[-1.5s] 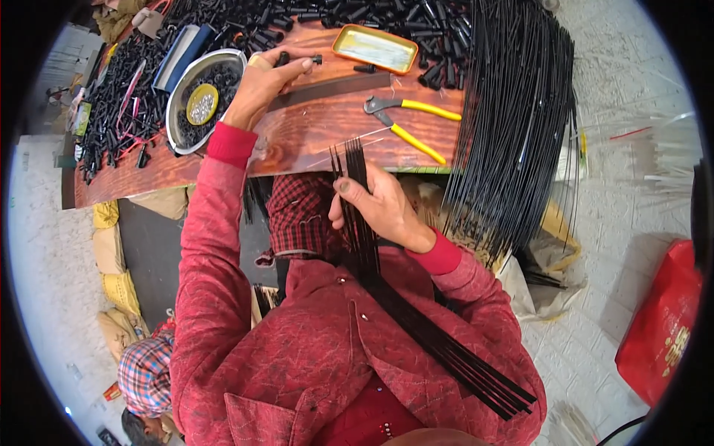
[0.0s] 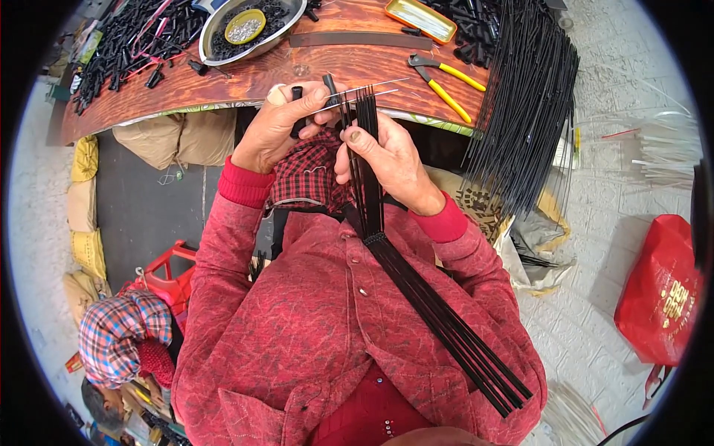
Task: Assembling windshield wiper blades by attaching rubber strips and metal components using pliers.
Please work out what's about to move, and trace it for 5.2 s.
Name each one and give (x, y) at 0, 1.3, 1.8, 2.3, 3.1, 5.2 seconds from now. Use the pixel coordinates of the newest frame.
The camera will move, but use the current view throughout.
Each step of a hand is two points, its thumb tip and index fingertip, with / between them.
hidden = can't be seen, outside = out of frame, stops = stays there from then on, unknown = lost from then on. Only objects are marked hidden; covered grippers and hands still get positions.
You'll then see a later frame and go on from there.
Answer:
bundle of thin black hinged metal ribs: (375, 240) (364, 229) (361, 232) (360, 237) stops
slim black plastic sleeve: (331, 91) (319, 84) (305, 84) (312, 86) (303, 85) (314, 91)
stepped black plastic cap: (298, 109) (272, 103) (263, 106) (273, 106) (261, 106) (269, 107)
left hand: (326, 87)/(343, 92) (319, 106)/(321, 81) (305, 102)/(307, 84) (311, 103)/(318, 86) (299, 103)/(305, 84) (304, 108)/(314, 84)
right hand: (350, 127)/(340, 131) (334, 116)/(327, 114) (320, 122)/(312, 125) (324, 120)/(314, 128) (320, 120)/(307, 133) (337, 110)/(305, 110)

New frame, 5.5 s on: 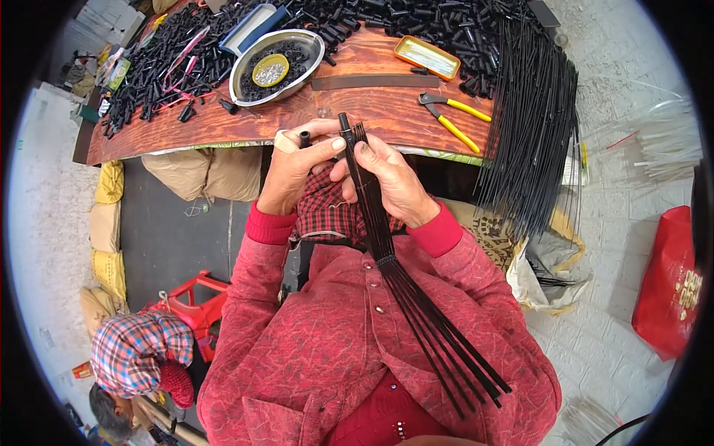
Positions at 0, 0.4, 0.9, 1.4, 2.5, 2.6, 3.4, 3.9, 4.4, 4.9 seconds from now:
slim black plastic sleeve: (346, 127) (343, 130) (329, 136) (323, 136) (325, 142) (325, 141) (318, 142) (320, 150) hidden hidden
stepped black plastic cap: (305, 140) (302, 137) (299, 114) (307, 107) (311, 118) (311, 119) (302, 114) (305, 123) (302, 127) (296, 131)
left hand: (339, 140)/(344, 125) (332, 134)/(336, 132) (297, 115)/(306, 86) (302, 113)/(320, 81) (311, 126)/(319, 93) (312, 127)/(320, 94) (299, 118)/(309, 95) (300, 129)/(315, 99) (298, 136)/(313, 107) (290, 139)/(303, 111)
right hand: (363, 142)/(340, 144) (362, 143)/(338, 145) (349, 149)/(329, 152) (344, 149)/(322, 151) (341, 151)/(321, 151) (341, 151)/(321, 152) (336, 154)/(317, 155) (335, 156)/(315, 157) (334, 156)/(316, 159) (330, 159)/(313, 166)

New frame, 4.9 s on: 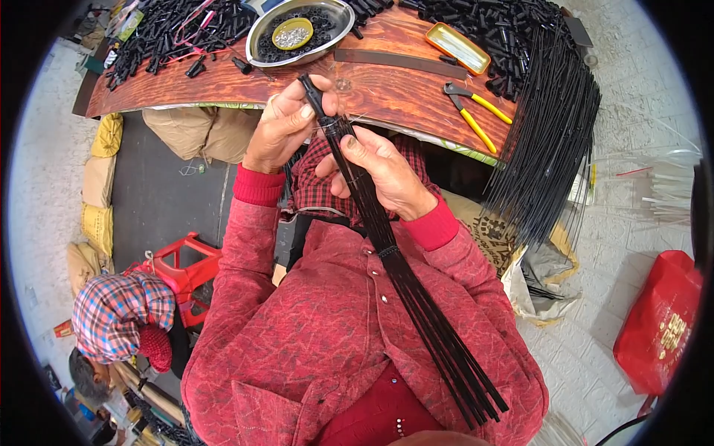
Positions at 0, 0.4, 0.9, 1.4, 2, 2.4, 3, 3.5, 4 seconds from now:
left hand: (308, 108)/(325, 80) (309, 109)/(327, 88) (301, 118)/(325, 85) (319, 143)/(320, 84) (325, 134)/(324, 84) (323, 128)/(323, 82) (313, 116)/(319, 91) (318, 138)/(318, 88) (317, 140)/(318, 91)

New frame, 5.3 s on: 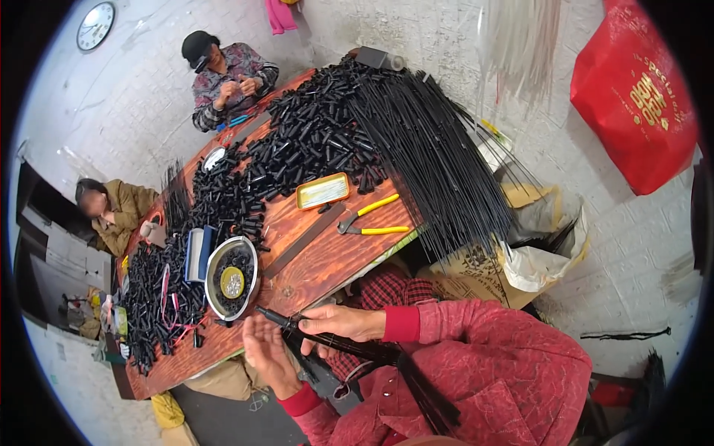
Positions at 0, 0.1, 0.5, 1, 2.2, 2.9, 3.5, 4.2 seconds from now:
bundle of thin black hinged metal ribs: (396, 356) (396, 356) (401, 364) (342, 341) (420, 377) (336, 348) (288, 336) (290, 332)
stepped black plastic cap: (276, 318) (278, 315) (287, 311) (284, 314) (277, 305) (267, 276) (231, 292) (231, 295)
left hand: (250, 337)/(254, 317) (232, 354)/(229, 330) (304, 438)/(270, 385) outside (256, 418)/(249, 411) (368, 361)/(344, 330) (244, 308)/(238, 300) (246, 308)/(239, 298)
right hand: (302, 322)/(298, 332) (302, 320)/(297, 330) (312, 317)/(305, 325) (311, 321)/(309, 331) (297, 310)/(295, 319) (284, 286)/(283, 294) (254, 305)/(246, 295) (267, 310)/(261, 295)

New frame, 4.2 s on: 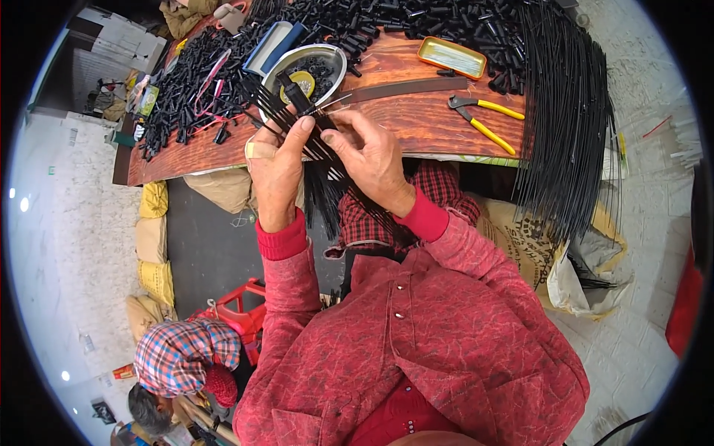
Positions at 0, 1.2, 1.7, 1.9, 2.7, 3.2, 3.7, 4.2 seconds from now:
bundle of thin black hinged metal ribs: (340, 173) (351, 179) (352, 178) (349, 179) (356, 174) (347, 175) stops
left hand: (307, 119)/(303, 105) (312, 125)/(308, 104) (315, 125)/(307, 99) (312, 125)/(306, 103) (318, 115)/(322, 98) (316, 120)/(307, 100) (313, 117)/(308, 93) (315, 128)/(312, 99)
right hand: (329, 134)/(332, 113) (332, 133)/(338, 144) (330, 136)/(341, 148) (328, 141)/(338, 149) (330, 137)/(328, 135) (334, 136)/(333, 135) (336, 140)/(342, 144) (336, 142)/(346, 145)

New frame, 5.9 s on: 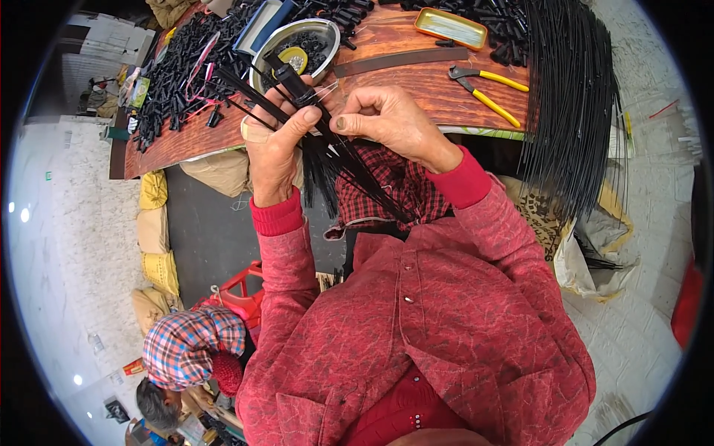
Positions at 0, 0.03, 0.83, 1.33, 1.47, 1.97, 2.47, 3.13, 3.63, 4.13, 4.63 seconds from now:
bundle of thin black hinged metal ribs: (346, 161) (346, 160) (342, 154) (342, 152) (343, 153) (344, 152) (340, 153) (344, 148) stops
stepped black plastic cap: (291, 81) (291, 81) (288, 79) (291, 77) (290, 77) (290, 77) (289, 78) (293, 71) (296, 68) stops
left hand: (318, 109)/(305, 81) (318, 109)/(305, 81) (312, 100)/(302, 74) (312, 99)/(301, 73) (311, 99)/(300, 71) (313, 102)/(305, 73) (310, 102)/(305, 71) (324, 97)/(312, 67) (323, 96)/(314, 68) (331, 95)/(326, 66) (329, 100)/(318, 69)
right hand: (334, 123)/(345, 129) (334, 123)/(346, 128) (329, 117)/(337, 120) (321, 94)/(343, 111) (325, 88)/(340, 112) (329, 119)/(337, 112) (325, 118)/(331, 114) (333, 111)/(335, 105) (333, 111)/(340, 108) stops

